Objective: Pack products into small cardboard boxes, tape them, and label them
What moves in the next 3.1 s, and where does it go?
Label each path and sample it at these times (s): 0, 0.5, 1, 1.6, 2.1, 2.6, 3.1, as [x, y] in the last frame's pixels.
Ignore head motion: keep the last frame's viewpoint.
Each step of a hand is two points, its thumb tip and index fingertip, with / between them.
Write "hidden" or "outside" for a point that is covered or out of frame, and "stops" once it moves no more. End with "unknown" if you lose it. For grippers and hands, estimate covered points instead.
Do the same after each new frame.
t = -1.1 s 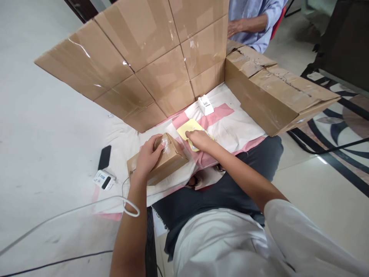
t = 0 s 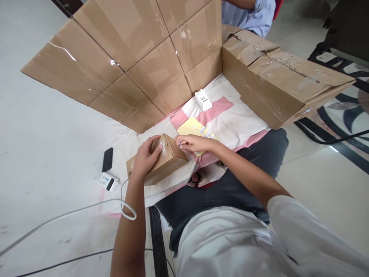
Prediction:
small taped cardboard box: [160, 160] [160, 160] [161, 159] [161, 159] [153, 164] [207, 159] outside
left hand: [161, 146]/[160, 137] [161, 145]/[160, 137] [162, 146]/[160, 137] [164, 148]/[162, 138] [165, 150]/[166, 138] [145, 143]/[145, 131] [172, 147]/[173, 143]
right hand: [181, 148]/[179, 147] [182, 147]/[176, 146] [178, 151]/[177, 148] [179, 152]/[169, 144] [177, 174]/[168, 138] [240, 194]/[259, 148] outside

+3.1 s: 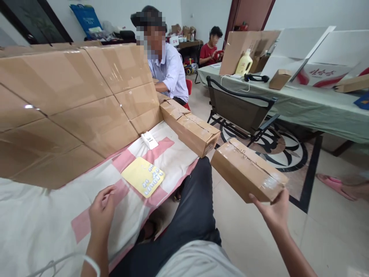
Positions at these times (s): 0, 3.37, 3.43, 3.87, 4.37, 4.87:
small taped cardboard box: [248, 172] [210, 141] [210, 141] [218, 143] [216, 141] [214, 138]
taped cardboard box with dark seam: [197, 133] hidden [183, 115] stops
taped brown cardboard box: [172, 112] hidden [167, 101] [166, 107] stops
right hand: [249, 193]/[271, 182] [214, 153]/[230, 139] [214, 154]/[230, 139] [215, 157]/[240, 140] unknown

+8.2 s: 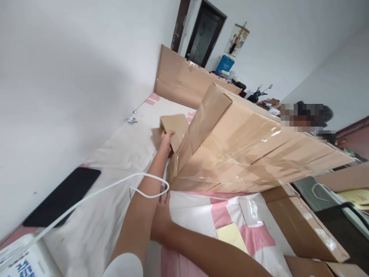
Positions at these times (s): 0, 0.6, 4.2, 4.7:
small cardboard box with loose flaps: [172, 131] [106, 170] hidden hidden
left hand: [174, 124]/[171, 123] [139, 164]/[133, 156] unknown
right hand: [141, 222]/[141, 193] [144, 210]/[148, 191] outside/[312, 275] outside

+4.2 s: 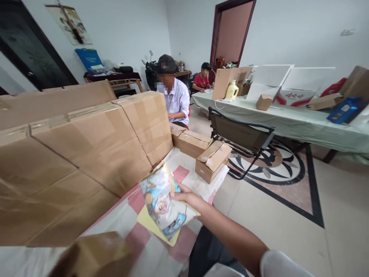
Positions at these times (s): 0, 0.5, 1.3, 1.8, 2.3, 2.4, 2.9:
small cardboard box with loose flaps: hidden hidden outside outside outside outside [135, 276]
blue and yellow product packet: [164, 200] [95, 269] outside [142, 273] outside outside outside
right hand: [169, 197]/[163, 187] outside/[106, 270] outside [144, 275]/[143, 270] unknown

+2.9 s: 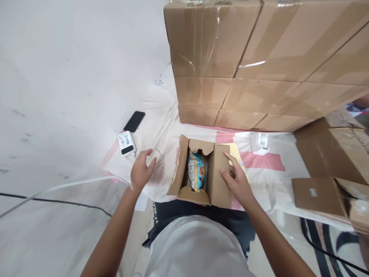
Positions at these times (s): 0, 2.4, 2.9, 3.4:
small cardboard box with loose flaps: [200, 173] [212, 175] [212, 175] [207, 178]
left hand: [154, 156]/[152, 150] [141, 121]/[144, 118] [141, 120]/[144, 118] unknown

